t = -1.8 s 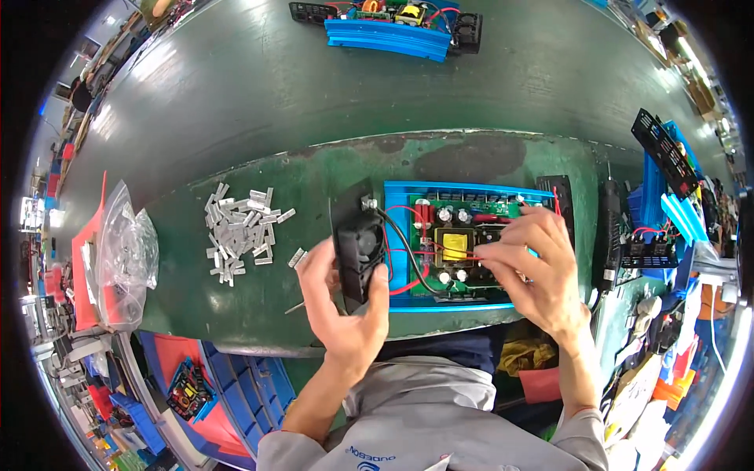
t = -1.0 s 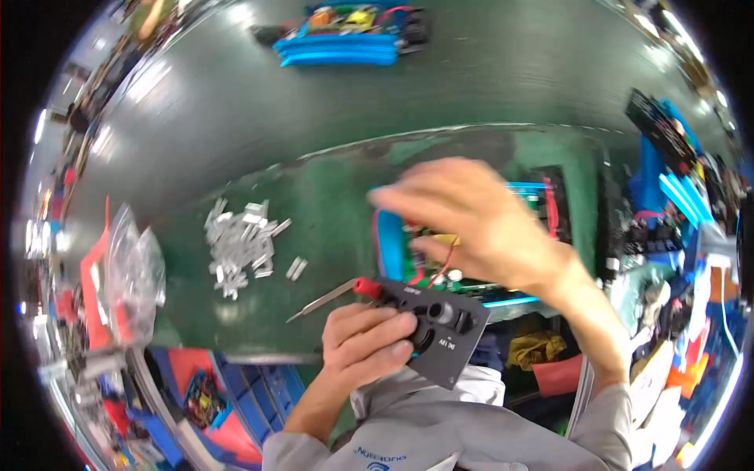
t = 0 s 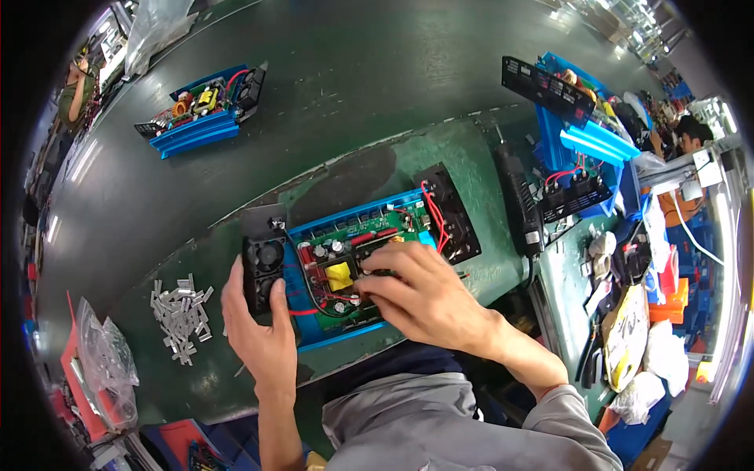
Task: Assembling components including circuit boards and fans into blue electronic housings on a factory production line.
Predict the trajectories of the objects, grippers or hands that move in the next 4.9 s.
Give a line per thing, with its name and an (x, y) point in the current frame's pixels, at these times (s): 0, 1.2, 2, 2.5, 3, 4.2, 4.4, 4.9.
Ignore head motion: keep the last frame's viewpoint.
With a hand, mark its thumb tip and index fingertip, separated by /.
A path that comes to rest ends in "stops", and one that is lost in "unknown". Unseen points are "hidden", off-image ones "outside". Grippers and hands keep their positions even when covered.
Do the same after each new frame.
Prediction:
metal tweezers: (240, 371) (240, 371) (194, 408) (195, 406) (256, 390) (349, 329) (351, 330) (408, 337)
black electric screwdriver: (518, 198) (518, 198) (518, 198) (518, 198) (518, 198) (518, 198) (517, 195) (457, 334)
left hand: (271, 288)/(239, 265) (258, 357)/(244, 344) (225, 380)/(226, 374) (194, 397)/(201, 379) (278, 364)/(274, 348) (327, 317)/(323, 309) (331, 309)/(327, 303) (336, 298)/(334, 295)
right hand: (382, 297)/(368, 284) (488, 270)/(496, 248) (193, 340)/(186, 339) (188, 357)/(178, 347) (384, 327)/(378, 319) (511, 241)/(525, 220) (515, 229)/(534, 202) (446, 386)/(451, 362)

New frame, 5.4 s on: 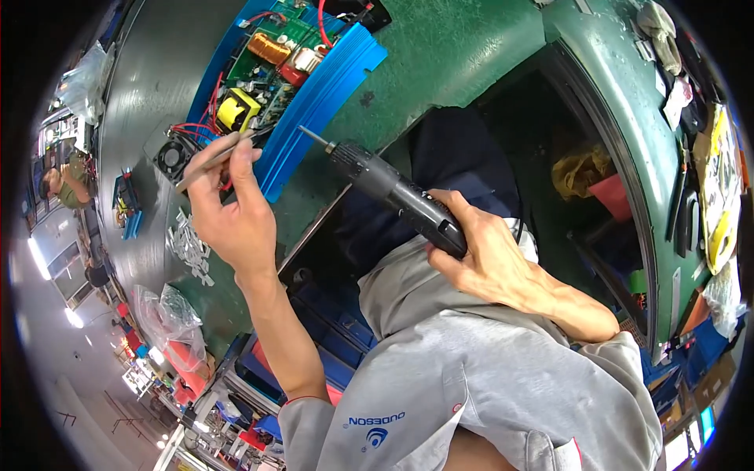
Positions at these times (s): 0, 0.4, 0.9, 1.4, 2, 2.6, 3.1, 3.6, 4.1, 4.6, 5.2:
metal tweezers: (216, 160) (214, 158) (215, 159) (209, 159) (257, 161) (264, 183) (261, 213) (260, 236) (264, 244) (302, 186) (311, 178)
black electric screwdriver: (395, 194) (391, 195) (389, 197) (379, 207) (410, 210) (415, 208) (409, 217) (407, 217) (408, 220) (413, 215) (419, 207)
small silver metal bar: (260, 131) (253, 124) (252, 125) (250, 125) (283, 121) (278, 120) (277, 121) (277, 121) (277, 121) (277, 121) hidden
left hand: (238, 144)/(230, 138) (239, 141)/(232, 136) (242, 140)/(233, 135) (239, 141)/(225, 134) (273, 154)/(253, 150) (280, 158)/(255, 145) (172, 236)/(188, 218) (280, 208)/(257, 201) (279, 213)/(259, 204) (301, 180)/(279, 141) (294, 176)/(285, 133)
right hand: (439, 250)/(428, 198) (424, 255)/(421, 204) (416, 255)/(416, 210) (428, 214)/(408, 225) (461, 207)/(435, 247) (477, 217)/(424, 260) (437, 270)/(420, 258) (433, 272)/(414, 260) (434, 279)/(413, 259) (450, 246)/(430, 258) (470, 196)/(435, 258)

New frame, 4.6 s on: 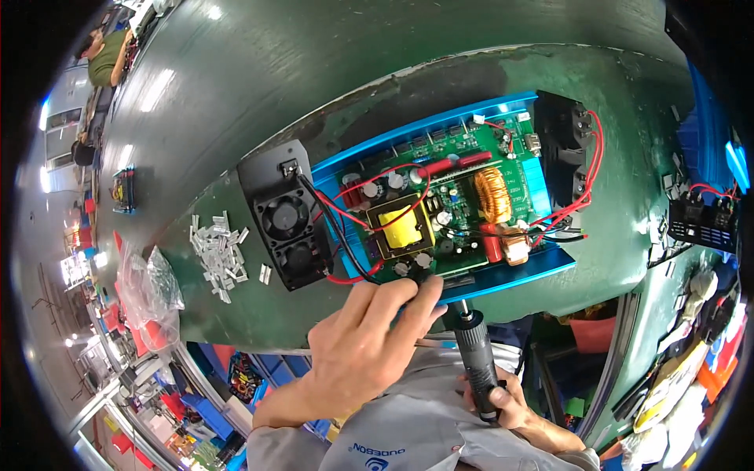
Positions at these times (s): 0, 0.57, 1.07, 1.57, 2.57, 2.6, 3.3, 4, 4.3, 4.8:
metal tweezers: (434, 337) (448, 339) (246, 310) (242, 307) (240, 304) (238, 304) (275, 316) (348, 336) (376, 298) (357, 301)
black electric screwdriver: (477, 361) (486, 359) (615, 312) (653, 192) (642, 198) stops
small silver metal bar: hidden hidden hidden hidden hidden hidden hidden (379, 335) (450, 311) (431, 308)
left hand: (422, 314)/(432, 282) (420, 311)/(438, 273) (257, 288)/(244, 280) (245, 300)/(233, 293) (234, 300)/(229, 292) (235, 302)/(230, 293) (286, 326)/(285, 315) (307, 326)/(349, 308) (384, 311)/(382, 282) (375, 311)/(369, 292)
right hand: (491, 392)/(458, 377) (520, 365)/(462, 377) (620, 329)/(602, 307) (657, 237)/(666, 214) (430, 344)/(415, 347) (429, 343)/(414, 345) (385, 360)/(376, 349) (425, 324)/(421, 307) (473, 309)/(462, 300) (510, 293)/(509, 278)

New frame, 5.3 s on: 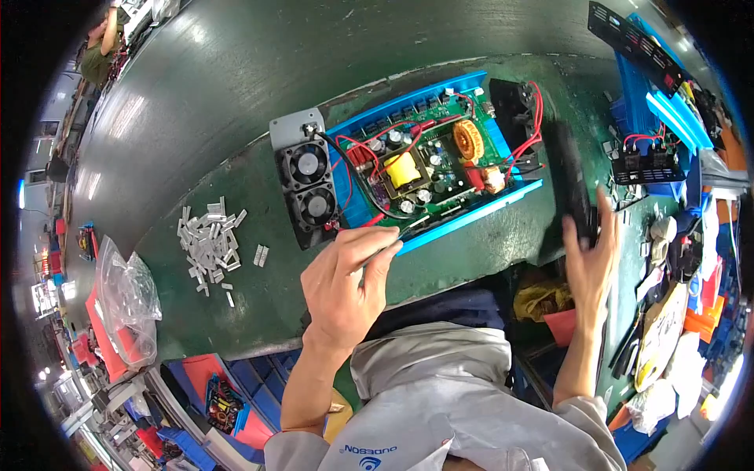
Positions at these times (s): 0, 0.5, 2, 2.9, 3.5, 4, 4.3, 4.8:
blue housing with circuit board: (429, 162) (429, 162) (429, 162) (427, 163) (441, 167) (419, 171) (443, 145) (461, 140)
black end panel with two fans: (306, 179) (306, 179) (306, 179) (306, 179) (306, 179) (306, 179) (461, 259) (553, 210)
metal tweezers: (383, 244) (346, 233) (394, 272) (421, 278) hidden hidden hidden (371, 165)
black electric screwdriver: (573, 183) (449, 313) (469, 318) (464, 318) (493, 309) (573, 216) (587, 181) (587, 168)
small silver metal bar: (417, 223) (390, 220) hidden hidden hidden hidden hidden hidden
left hand: (393, 244)/(385, 237) (367, 225)/(361, 218) (397, 253)/(407, 239) (403, 265)/(410, 231) (396, 130)/(383, 123) (402, 110)/(364, 120) (387, 137)/(370, 176) (384, 175)/(378, 151)
right hand: (572, 224)/(594, 194) (444, 359)/(458, 315) (474, 361)/(460, 337) (504, 331)/(453, 337) (514, 329)/(486, 313) (554, 262)/(574, 232) (569, 244)/(594, 216) (541, 255)/(567, 208)

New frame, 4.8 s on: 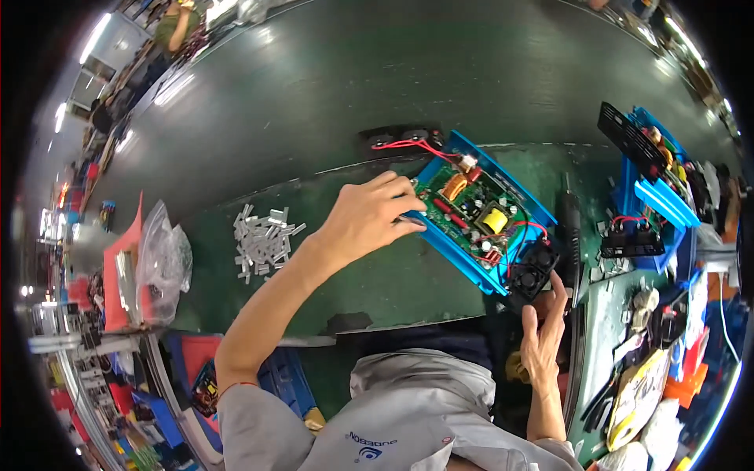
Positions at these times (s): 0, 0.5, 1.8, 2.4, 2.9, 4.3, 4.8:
blue housing with circuit board: (477, 212) (458, 234) stops
black end panel with two fans: (533, 271) (550, 224) (528, 222) stops
metal tweezers: (410, 219) (421, 298) hidden hidden (436, 288) (439, 243) (430, 239)
black electric screwdriver: (569, 241) (569, 241) (569, 241) (569, 241) (569, 241) (483, 330) (491, 330)
small silver metal bar: hidden hidden hidden hidden (486, 297) (455, 240) (465, 256)
left hand: (417, 228)/(417, 210) (424, 292)/(414, 279) (276, 294)/(272, 289) (438, 309)/(442, 311) (446, 299)/(441, 283) (442, 240)/(437, 230) (442, 242)/(437, 234)
right hand: (524, 307)/(551, 274) (550, 254)/(571, 227) (543, 260)/(554, 243) (479, 305)/(487, 307) (492, 301)/(489, 286) (487, 360)/(479, 343) (509, 344)/(477, 350)

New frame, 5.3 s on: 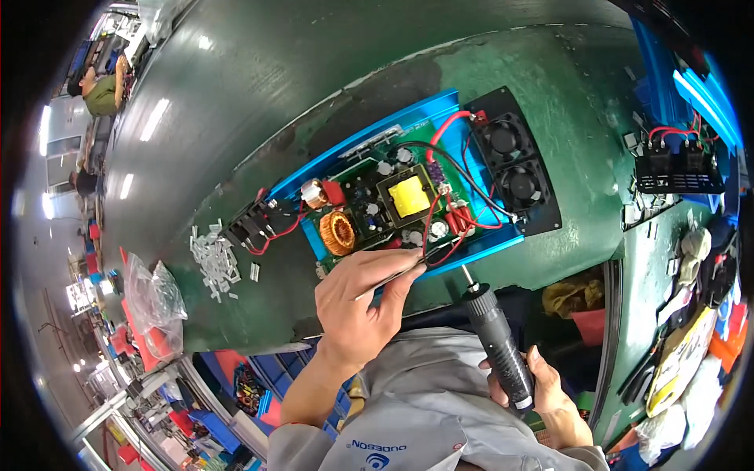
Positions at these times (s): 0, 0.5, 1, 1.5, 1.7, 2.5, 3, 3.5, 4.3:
metal tweezers: (389, 278) (391, 292) (306, 318) (429, 302) (438, 294) (277, 288) stops
black electric screwdriver: (498, 344) (502, 345) (493, 342) (486, 341) (491, 334) (529, 321) (470, 336) (430, 338) (435, 345)
small silver metal bar: (233, 296) (233, 296) (233, 296) (233, 296) (233, 296) (233, 296) (270, 273) (351, 229) (355, 238)
left hand: (415, 268)/(404, 256) (418, 271)/(408, 261) (341, 294)/(350, 275) (431, 278)/(442, 244) (434, 272)/(442, 241) (271, 287)/(249, 274) (217, 296)/(217, 289) (345, 247)/(343, 226) (338, 241)/(345, 231)
right hand: (536, 343)/(477, 365) (542, 342)/(479, 374) (499, 384)/(480, 360) (521, 355)/(478, 355) (526, 341)/(472, 343) (557, 331)/(526, 310) (501, 358)/(475, 337) (458, 354)/(444, 333) (467, 335)/(420, 353)

